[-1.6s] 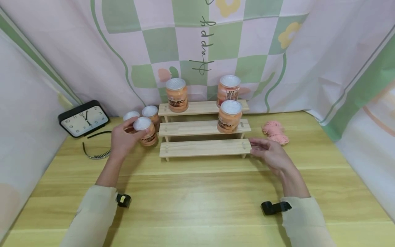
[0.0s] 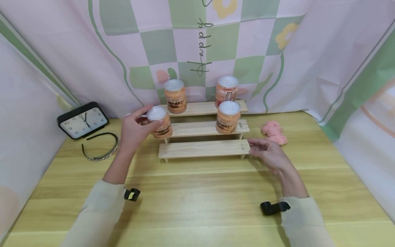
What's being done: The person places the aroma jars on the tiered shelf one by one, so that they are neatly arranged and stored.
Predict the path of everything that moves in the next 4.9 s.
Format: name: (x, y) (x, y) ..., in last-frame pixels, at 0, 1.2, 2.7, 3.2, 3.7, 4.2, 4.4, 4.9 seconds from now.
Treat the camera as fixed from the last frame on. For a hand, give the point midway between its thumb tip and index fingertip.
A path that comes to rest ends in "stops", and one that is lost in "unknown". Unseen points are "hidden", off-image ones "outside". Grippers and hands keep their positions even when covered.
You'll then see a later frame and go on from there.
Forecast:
orange aroma jar with white lid: (160, 122) (175, 120) stops
left hand: (166, 113) (182, 111) (158, 115) (142, 114) (136, 115) (140, 117) stops

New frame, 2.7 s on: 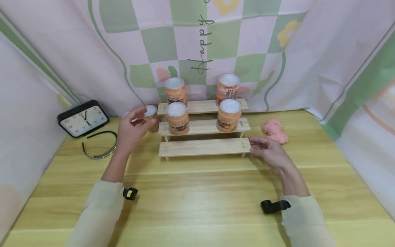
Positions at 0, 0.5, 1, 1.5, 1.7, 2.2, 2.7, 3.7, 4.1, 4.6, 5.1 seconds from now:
orange aroma jar with white lid: (135, 125) (135, 125) (135, 125) (135, 125) (135, 125) (135, 125) (133, 124) (141, 131) (154, 139) (168, 140) (176, 143)
left hand: (159, 113) (143, 113) (136, 113) (140, 116) (140, 116) (140, 116) (137, 115) (146, 122) (159, 131) (173, 134) (182, 136)

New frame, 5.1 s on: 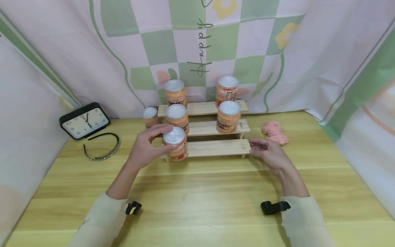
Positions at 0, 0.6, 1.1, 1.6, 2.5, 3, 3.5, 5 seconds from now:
orange aroma jar with white lid: (176, 144) (189, 145) (201, 144) (214, 143) (224, 143) (229, 143) stops
left hand: (182, 137) (195, 138) (209, 138) (223, 135) (234, 135) (240, 136) (239, 136) (188, 137)

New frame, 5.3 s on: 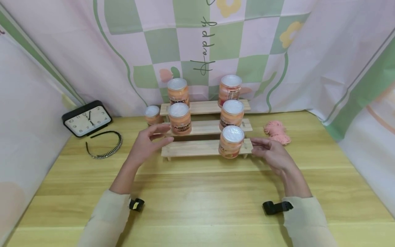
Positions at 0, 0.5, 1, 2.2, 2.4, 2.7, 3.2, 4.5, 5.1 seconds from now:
orange aroma jar with white lid: (154, 117) (154, 117) (154, 117) (154, 119) (153, 119) (152, 119) (150, 120) (150, 135) (162, 142)
left hand: (180, 132) (164, 123) (153, 116) (160, 111) (160, 111) (158, 111) (156, 113) (156, 126) (168, 135)

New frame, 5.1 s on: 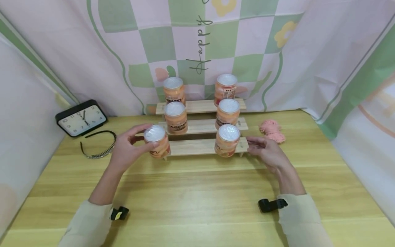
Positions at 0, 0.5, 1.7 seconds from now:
orange aroma jar with white lid: (157, 141) (166, 140) (177, 143)
left hand: (164, 134) (172, 134) (184, 137)

